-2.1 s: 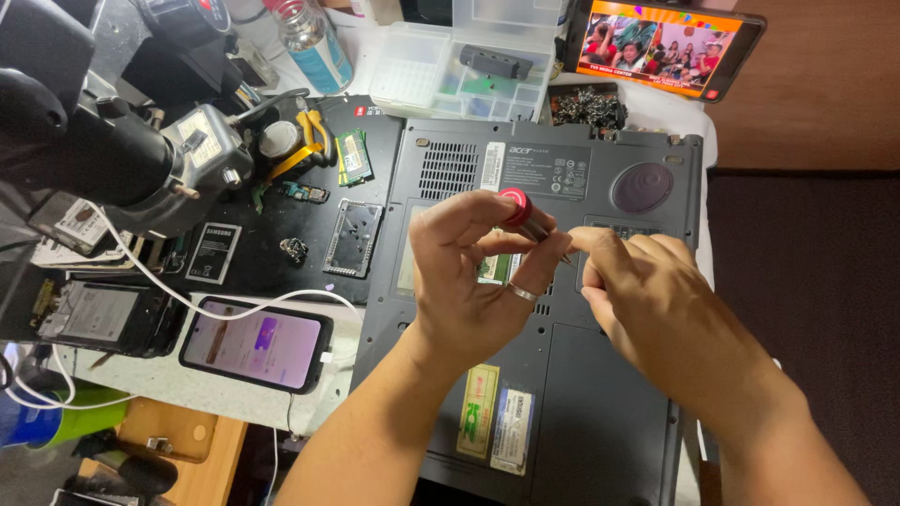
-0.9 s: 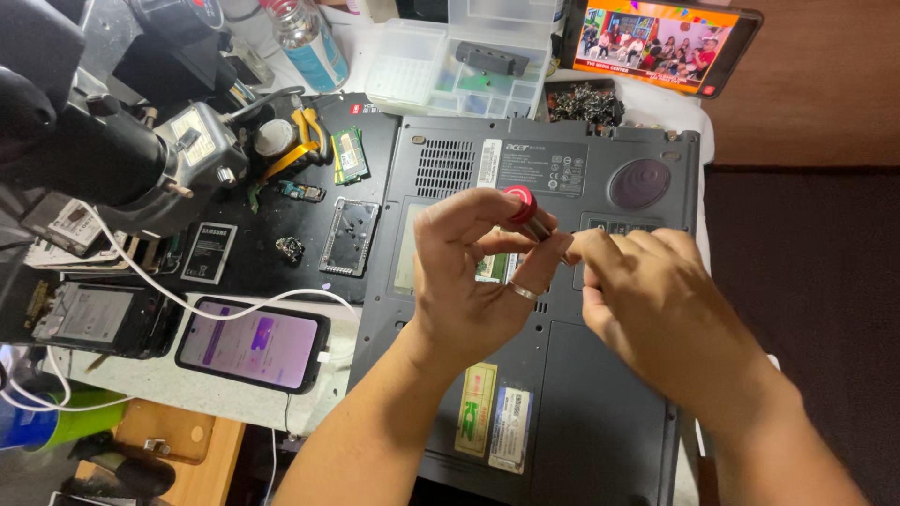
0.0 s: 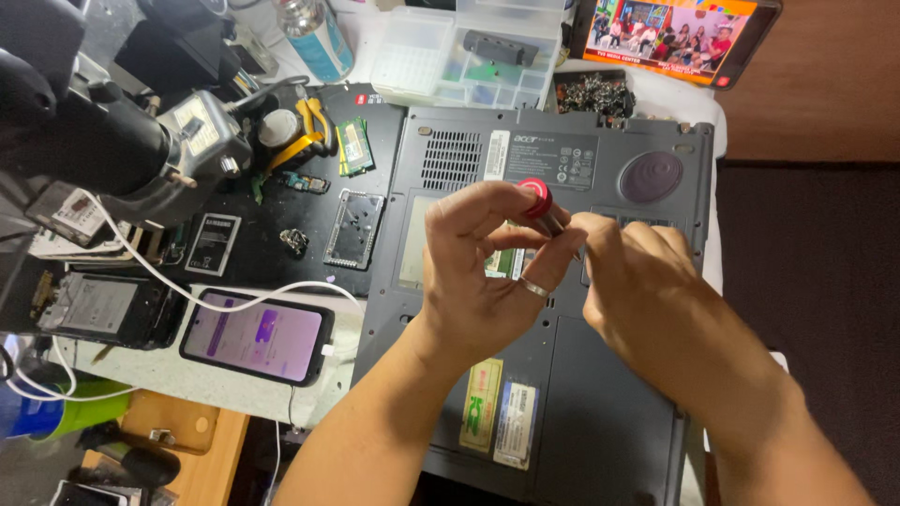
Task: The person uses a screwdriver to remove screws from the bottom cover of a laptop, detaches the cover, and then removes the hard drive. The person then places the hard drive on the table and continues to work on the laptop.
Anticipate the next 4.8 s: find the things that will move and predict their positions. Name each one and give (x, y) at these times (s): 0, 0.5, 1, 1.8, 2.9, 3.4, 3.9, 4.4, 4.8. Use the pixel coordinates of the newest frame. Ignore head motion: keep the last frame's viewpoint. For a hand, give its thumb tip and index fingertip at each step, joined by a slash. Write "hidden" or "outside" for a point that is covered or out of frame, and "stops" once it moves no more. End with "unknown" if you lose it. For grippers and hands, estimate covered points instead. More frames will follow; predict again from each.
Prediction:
silver precision screwdriver with red cap: (554, 222) (595, 251) (614, 254) (614, 259) (533, 221) (512, 214) (521, 217) (528, 219) (531, 221)
left hand: (571, 242)/(515, 202) (604, 273)/(584, 245) (614, 271)/(604, 238) (612, 274)/(601, 241) (556, 229)/(516, 210) (533, 214)/(481, 199) (540, 218)/(490, 199) (548, 223)/(499, 200) (551, 226)/(509, 208)
right hand: (585, 289)/(577, 222) (633, 280)/(622, 257) (613, 295)/(613, 272) (617, 288)/(620, 273) (583, 288)/(578, 246) (582, 280)/(576, 232) (592, 292)/(599, 273) (592, 294)/(593, 277) (586, 289)/(578, 265)

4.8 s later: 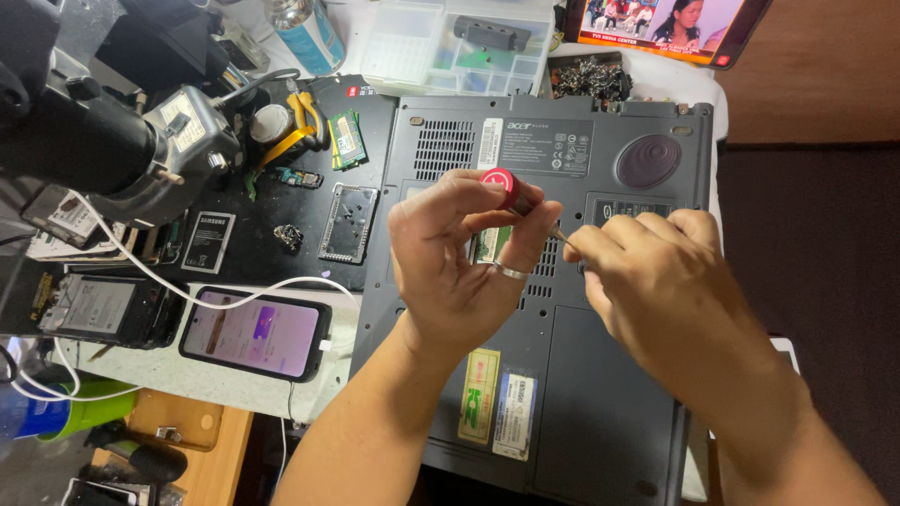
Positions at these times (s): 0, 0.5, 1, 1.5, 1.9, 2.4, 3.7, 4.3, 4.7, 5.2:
silver precision screwdriver with red cap: (526, 209) (524, 208) (525, 209) (526, 210) (527, 210) (532, 209) (630, 262) (644, 271) hidden hidden
left hand: (547, 214)/(503, 196) (545, 212)/(482, 187) (549, 216)/(502, 195) (550, 217)/(508, 198) (552, 217)/(512, 201) (555, 219)/(524, 204) (618, 282)/(631, 263) (625, 274)/(638, 269) (641, 280)/(699, 243) (655, 302)/(627, 301)
right hand: (585, 278)/(576, 254) (586, 280)/(577, 231) (583, 270)/(576, 220) (589, 278)/(584, 227) (593, 280)/(585, 226) (590, 272)/(596, 213) (688, 264)/(678, 230) (663, 285)/(653, 261) (660, 286)/(656, 275) (700, 279)/(668, 258)

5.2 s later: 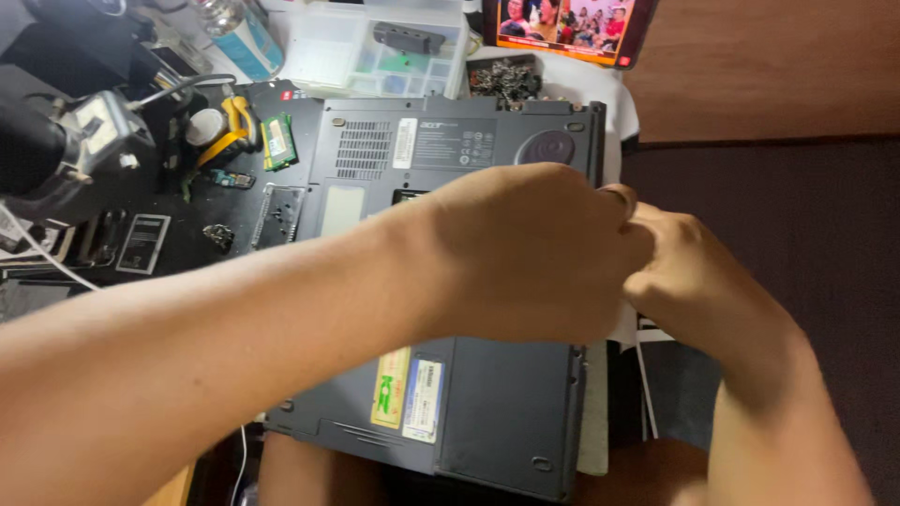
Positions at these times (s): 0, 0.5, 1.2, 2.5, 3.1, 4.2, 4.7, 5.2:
silver precision screwdriver with red cap: hidden hidden hidden hidden hidden (418, 208) (413, 213) (448, 243)
left hand: (557, 287)/(534, 287) (541, 268)/(524, 258) (563, 259)/(566, 248) (600, 263)/(639, 218) (563, 242)/(568, 214) (412, 184)/(400, 180) (419, 187)/(404, 185) (461, 248)/(433, 224)
right hand: (619, 268)/(593, 248) (574, 268)/(565, 244) (617, 224)/(605, 199) (581, 272)/(602, 249) (573, 273)/(575, 256) (559, 271)/(546, 245) (559, 262)/(552, 225) (557, 273)/(557, 227)

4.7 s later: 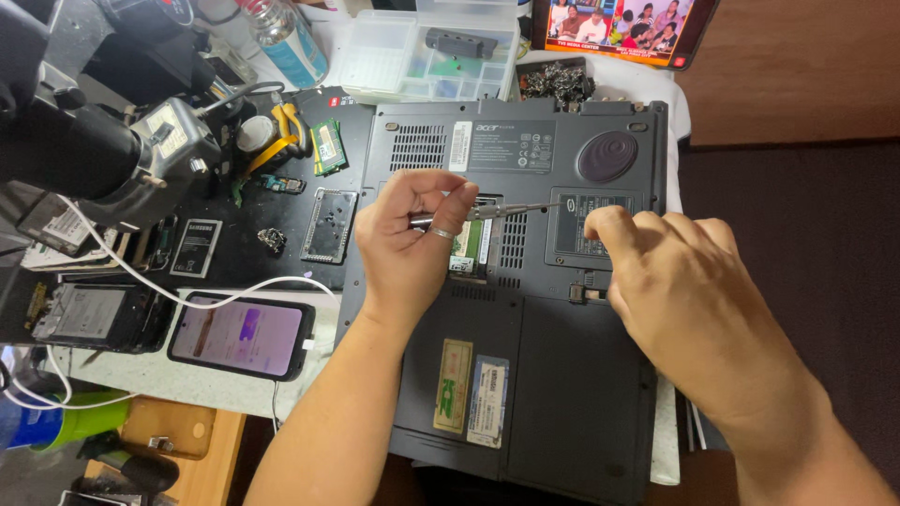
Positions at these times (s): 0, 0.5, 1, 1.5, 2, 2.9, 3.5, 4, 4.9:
silver precision screwdriver with red cap: (461, 216) (495, 246) (541, 335) (543, 334) (497, 362) (451, 223) (442, 220) (444, 218) (437, 228)
small dark gray laptop cover panel: (586, 226) (587, 228) (584, 230) (577, 220) (577, 240) (548, 251) (552, 250) (550, 248) (540, 201)
left hand: (468, 190)/(453, 188) (508, 252)/(481, 228) (534, 292)/(543, 282) (549, 261)/(528, 293) (545, 241)/(485, 275) (509, 203)/(471, 214) (499, 205)/(466, 214) (498, 204)/(463, 214) (478, 189)/(450, 209)
right hand: (611, 266)/(604, 227) (610, 276)/(611, 229) (620, 268)/(628, 224) (626, 261)/(618, 238) (618, 233)/(622, 223) (585, 207)/(576, 197) (600, 201)/(583, 191) (601, 199)/(585, 184) (606, 213)/(605, 196)

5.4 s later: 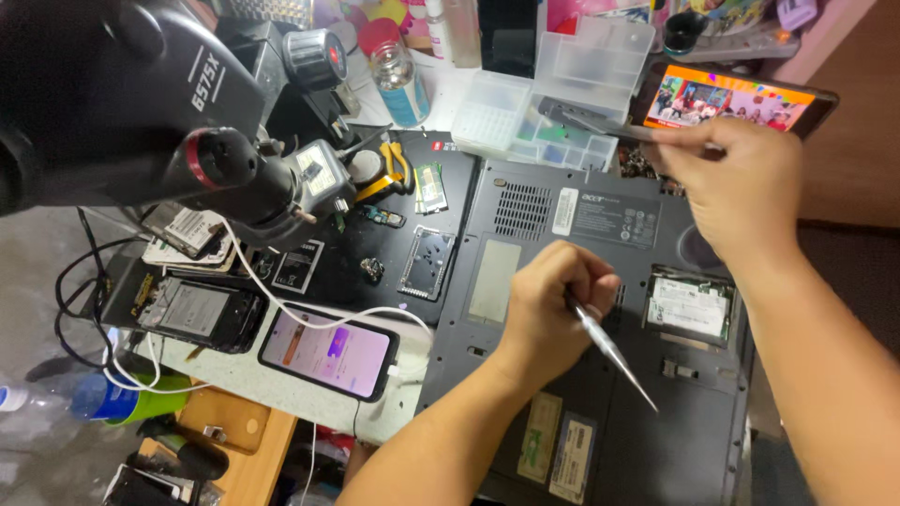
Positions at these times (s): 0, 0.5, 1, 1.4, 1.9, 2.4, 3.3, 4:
silver precision screwdriver with red cap: (599, 337) (613, 345) (621, 349) (616, 343) (539, 284) (548, 306) (585, 339) (575, 330)
small dark gray laptop cover panel: (602, 122) (558, 114) (557, 122) stops
left hand: (614, 279)/(577, 293) (627, 285)/(587, 299) (635, 287)/(592, 298) (626, 279)/(586, 293) (567, 288)/(540, 267) (585, 322)/(552, 305) (591, 344)/(552, 352) (589, 333)/(552, 341)
right hand: (660, 146)/(666, 138) (585, 146)/(593, 146) (574, 164)/(580, 158) (638, 147)/(644, 133) (821, 287)/(834, 279) (722, 329)/(731, 295) (694, 324)/(708, 288) (720, 309)/(716, 291)

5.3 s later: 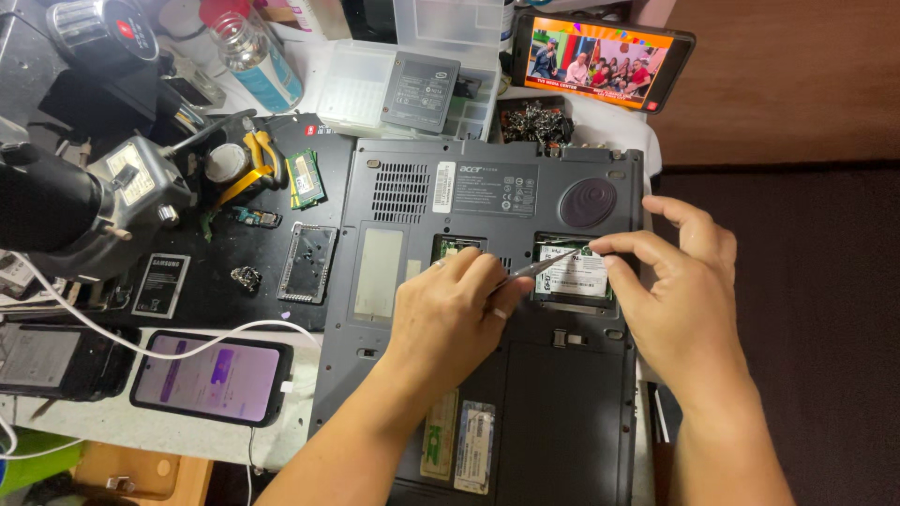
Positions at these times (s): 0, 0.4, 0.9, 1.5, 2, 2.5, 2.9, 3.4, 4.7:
silver precision screwdriver with red cap: (516, 275) (521, 277) (522, 276) (533, 268) (539, 265) (515, 258) (496, 253) (533, 259) (546, 241)
left hand: (527, 280)/(495, 289) (531, 281)/(497, 289) (525, 287)/(506, 276) (520, 275)/(525, 267) (523, 276)/(533, 259) (541, 268)/(541, 258) (486, 259)/(487, 251) (517, 268)/(526, 252) (530, 255)/(540, 236)
right hand: (607, 265)/(599, 249) (606, 264)/(598, 248) (608, 265)/(593, 249) (604, 262)/(598, 247) (604, 262)/(598, 245) (591, 273)/(599, 252) (600, 247)/(609, 240) (623, 223)/(628, 217) (609, 272)/(611, 246)

